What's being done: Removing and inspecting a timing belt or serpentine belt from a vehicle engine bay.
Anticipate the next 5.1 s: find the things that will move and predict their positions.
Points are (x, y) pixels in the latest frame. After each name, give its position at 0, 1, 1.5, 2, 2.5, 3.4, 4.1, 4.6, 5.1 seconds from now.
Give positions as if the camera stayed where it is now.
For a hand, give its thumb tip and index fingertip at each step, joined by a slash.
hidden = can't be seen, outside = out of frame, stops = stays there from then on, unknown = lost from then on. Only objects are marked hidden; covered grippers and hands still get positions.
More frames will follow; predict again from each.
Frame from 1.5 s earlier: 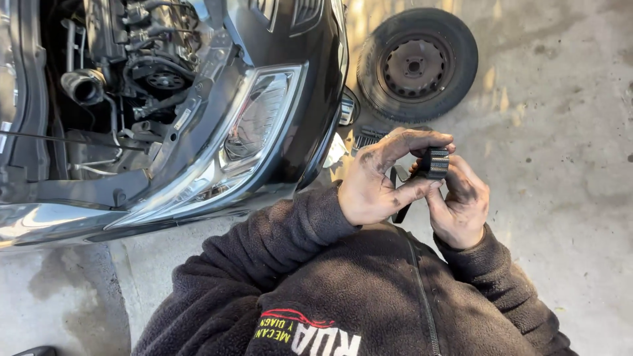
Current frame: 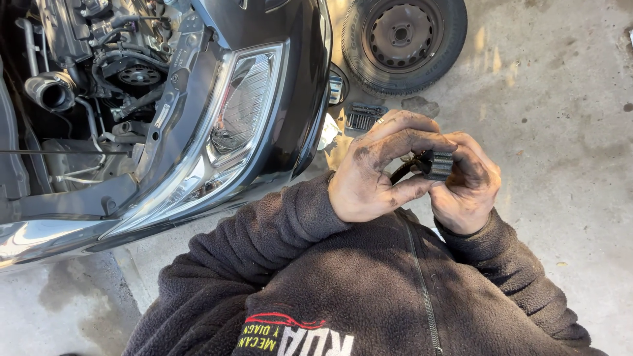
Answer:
black toothed timing belt: (435, 165) (419, 162) (313, 107) (264, 142) (326, 219) (399, 333) (384, 295) (405, 151) (351, 92)
left hand: (431, 189)/(441, 148) (412, 186)/(420, 137) (314, 131)/(297, 92) (283, 157)/(228, 156) (334, 256)/(343, 245) outside outside (370, 282)/(363, 287) (360, 176)/(359, 190)
right hand: (422, 169)/(432, 150) (402, 177)/(417, 130) (335, 120)/(327, 100) (300, 147)/(276, 119) (305, 201)/(313, 197) (341, 283)/(338, 282) (353, 221)/(340, 214) (433, 23)/(429, 9) (377, 29)/(375, 21)

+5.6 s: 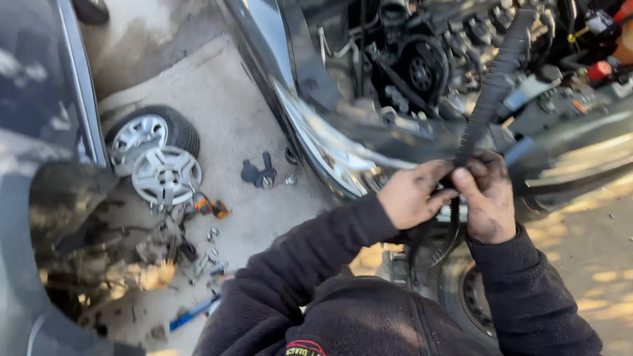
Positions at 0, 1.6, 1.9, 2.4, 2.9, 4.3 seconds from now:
left hand: (453, 195)/(449, 167) (317, 39)/(313, 33) (316, 39)/(312, 31) (305, 37)/(301, 32) (302, 36)/(297, 30) (307, 39)/(305, 37)

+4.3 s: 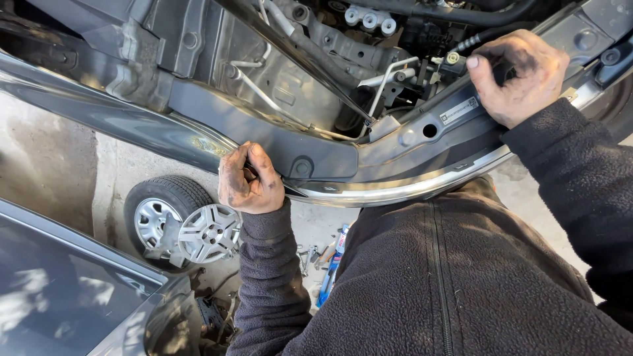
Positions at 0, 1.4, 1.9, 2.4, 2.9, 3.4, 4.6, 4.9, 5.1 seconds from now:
left hand: (252, 145)/(247, 146) (247, 156)/(263, 167) (276, 190)/(273, 189) (290, 139)/(288, 136) (289, 137)/(285, 138) (298, 137)/(291, 135) (300, 128)/(299, 130) (293, 135)/(290, 132) (295, 138)/(290, 137)
right hand: (481, 60)/(485, 59) (404, 227)/(415, 197) (306, 179)/(309, 179) (309, 134)/(310, 139) (304, 133)/(310, 137) (318, 135)/(315, 141) (319, 129)/(316, 137) (310, 137)/(310, 137) (316, 134)/(315, 138)

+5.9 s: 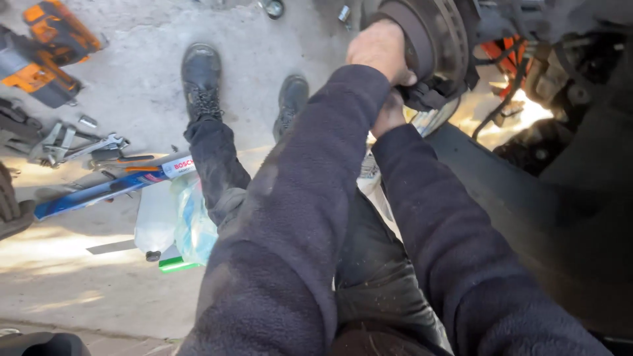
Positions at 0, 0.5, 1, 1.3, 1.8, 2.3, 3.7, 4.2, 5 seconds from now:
orange and grey cordless impact wrench: (44, 54) (44, 54) (44, 54) (15, 42) (190, 291) outside hidden hidden outside
steel socket: outside outside outside (55, 69) (252, 171) outside hidden hidden hidden
left hand: (410, 81)/(390, 40) (413, 80)/(369, 23) (133, 159)/(95, 167) (49, 60)/outside outside/(126, 335) outside unknown
right hand: (363, 89)/(350, 83) (380, 93)/(369, 100) (311, 205)/(320, 187) (290, 213)/(297, 194) (193, 329)/(205, 285) unknown

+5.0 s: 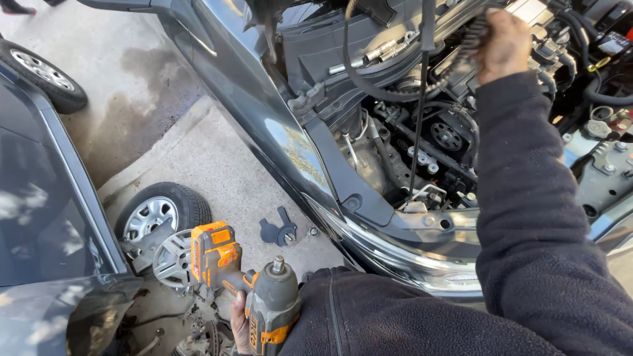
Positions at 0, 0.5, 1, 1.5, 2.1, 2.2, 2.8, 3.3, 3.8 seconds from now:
black toothed timing belt: (415, 69) (628, 155) (601, 320) outside outside outside (284, 333) (269, 338) (259, 331)
orange and grey cordless impact wrench: (242, 287) (226, 284) (213, 281) (200, 279) (173, 322) (162, 330) (165, 332) (166, 326) (165, 326)
right hand: (494, 14)/(489, 16) outside outside outside outside outside outside/(309, 351) outside outside/(279, 348)

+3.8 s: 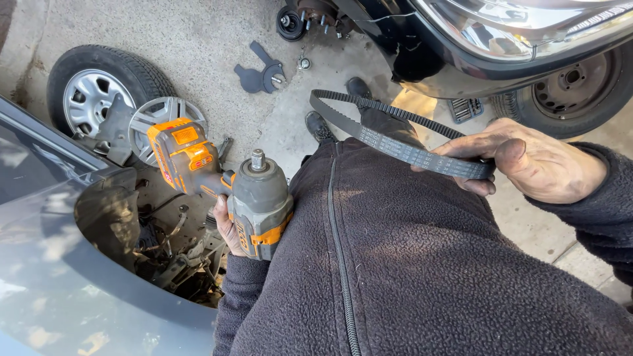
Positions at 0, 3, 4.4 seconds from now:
black toothed timing belt: (401, 136) (331, 99) hidden
orange and grey cordless impact wrench: (223, 185) hidden (591, 56)
right hand: (516, 153)/(428, 152) (318, 106)/(315, 85) outside

